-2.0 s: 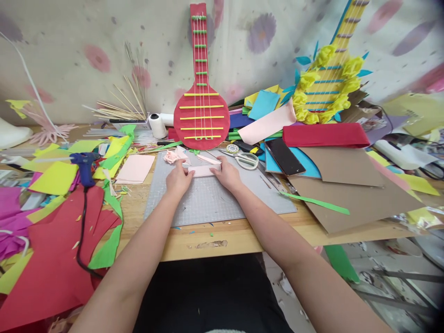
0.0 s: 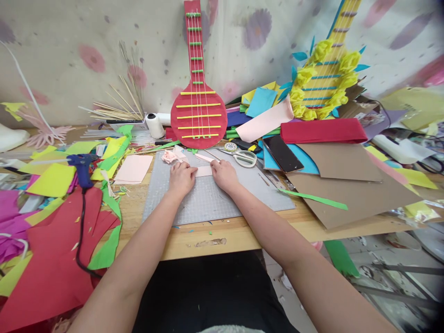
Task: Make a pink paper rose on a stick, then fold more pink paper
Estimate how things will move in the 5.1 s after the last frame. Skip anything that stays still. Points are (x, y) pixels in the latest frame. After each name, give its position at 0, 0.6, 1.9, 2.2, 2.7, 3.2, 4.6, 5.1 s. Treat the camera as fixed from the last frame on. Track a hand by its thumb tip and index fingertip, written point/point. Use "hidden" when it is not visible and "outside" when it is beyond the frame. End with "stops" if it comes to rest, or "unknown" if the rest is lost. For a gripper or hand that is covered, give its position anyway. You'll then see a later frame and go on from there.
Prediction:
left hand: (195, 172)/(198, 170) (202, 175)/(197, 170) (190, 173)/(188, 169) (191, 172)/(191, 164) (195, 171)/(190, 164) (196, 170)/(192, 162) (193, 176)/(195, 176) (192, 176)/(194, 176)
right hand: (213, 166)/(212, 165) (211, 173)/(214, 165) (209, 172)/(202, 166) (208, 170)/(203, 165) (206, 169)/(202, 160) (208, 171)/(204, 169) (203, 175)/(202, 168) (205, 173)/(204, 167)

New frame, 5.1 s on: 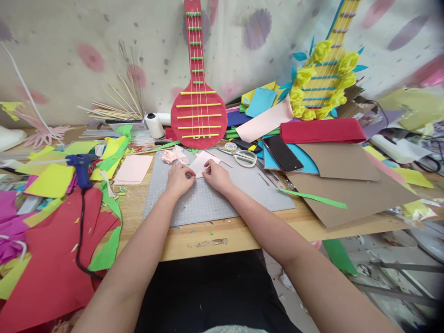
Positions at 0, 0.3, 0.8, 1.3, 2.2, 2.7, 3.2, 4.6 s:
left hand: (193, 176)/(194, 176) (197, 173)/(194, 176) (197, 175)/(197, 174) (199, 175)/(199, 173) (183, 177)/(193, 167) (189, 179)/(199, 169) (195, 176)/(200, 172) (199, 172)/(200, 166)
right hand: (205, 173)/(205, 167) (205, 173)/(205, 169) (205, 172)/(204, 171) (201, 175)/(204, 170) (209, 171)/(208, 167) (213, 167)/(211, 160) (213, 169)/(205, 159) (206, 176)/(203, 166)

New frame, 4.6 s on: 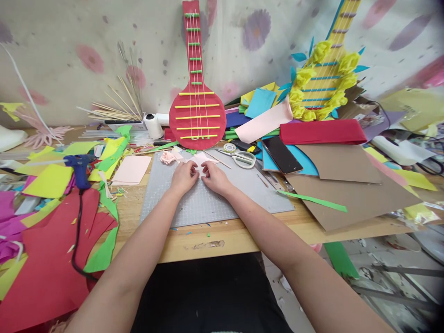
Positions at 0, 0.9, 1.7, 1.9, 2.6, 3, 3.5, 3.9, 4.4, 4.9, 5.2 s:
left hand: (197, 174)/(198, 167) (201, 177)/(200, 173) (200, 179)/(199, 175) (200, 179)/(199, 175) (202, 178)/(199, 175) (203, 179)/(199, 175) (202, 178)/(199, 175) (198, 177)/(199, 174) (191, 173)/(192, 169) (187, 175)/(195, 166) (197, 176)/(198, 165)
right hand: (204, 177)/(201, 168) (208, 173)/(203, 166) (206, 173)/(202, 167) (206, 172)/(202, 167) (204, 172)/(202, 172) (205, 175)/(202, 167) (206, 174)/(201, 169) (201, 179)/(198, 173) (201, 180)/(199, 173) (215, 173)/(211, 167) (222, 170)/(220, 163)

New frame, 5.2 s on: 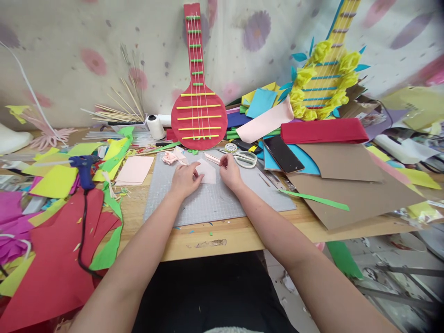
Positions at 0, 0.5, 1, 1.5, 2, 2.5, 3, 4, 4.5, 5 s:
folded pale pink paper: (205, 172) (205, 171) (200, 168) (207, 174) (207, 175) (202, 163) (201, 168) stops
left hand: (199, 176)/(200, 165) (205, 178)/(203, 172) (192, 177)/(195, 170) (198, 171)/(200, 163) (203, 175)/(204, 169) (203, 162)/(201, 159) (194, 171)/(195, 167) (194, 178)/(196, 177) (199, 176)/(196, 177) (199, 176)/(196, 177)
right hand: (224, 170)/(221, 162) (224, 168)/(222, 160) (225, 167)/(223, 159) (224, 170)/(219, 162) (226, 168)/(222, 159) (214, 172)/(206, 162) (208, 175)/(206, 176) (205, 172)/(205, 168) (205, 173)/(205, 171) (204, 173)/(205, 172)

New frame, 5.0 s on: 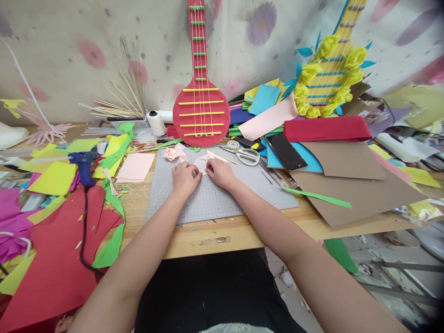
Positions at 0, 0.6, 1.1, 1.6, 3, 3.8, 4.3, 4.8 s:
left hand: (201, 174)/(198, 174) (201, 173)/(199, 173) (201, 173)/(202, 171) (204, 174)/(203, 171) (190, 178)/(199, 168) (189, 178)/(199, 165) (201, 172)/(203, 165) (201, 171)/(203, 164)
right hand: (207, 170)/(207, 169) (206, 169)/(206, 169) (205, 171)/(206, 169) (214, 169)/(209, 168) (218, 171)/(210, 167) (205, 178)/(200, 174) (212, 173)/(208, 167) (208, 173)/(208, 167)

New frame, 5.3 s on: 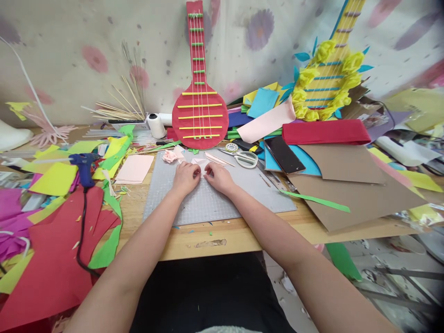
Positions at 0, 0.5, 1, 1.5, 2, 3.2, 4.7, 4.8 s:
left hand: (199, 174)/(201, 173) (201, 175)/(201, 173) (201, 176)/(199, 174) (197, 176)/(199, 174) (190, 178)/(199, 172) (191, 175)/(193, 159) (195, 171)/(193, 164) (195, 171)/(194, 166)

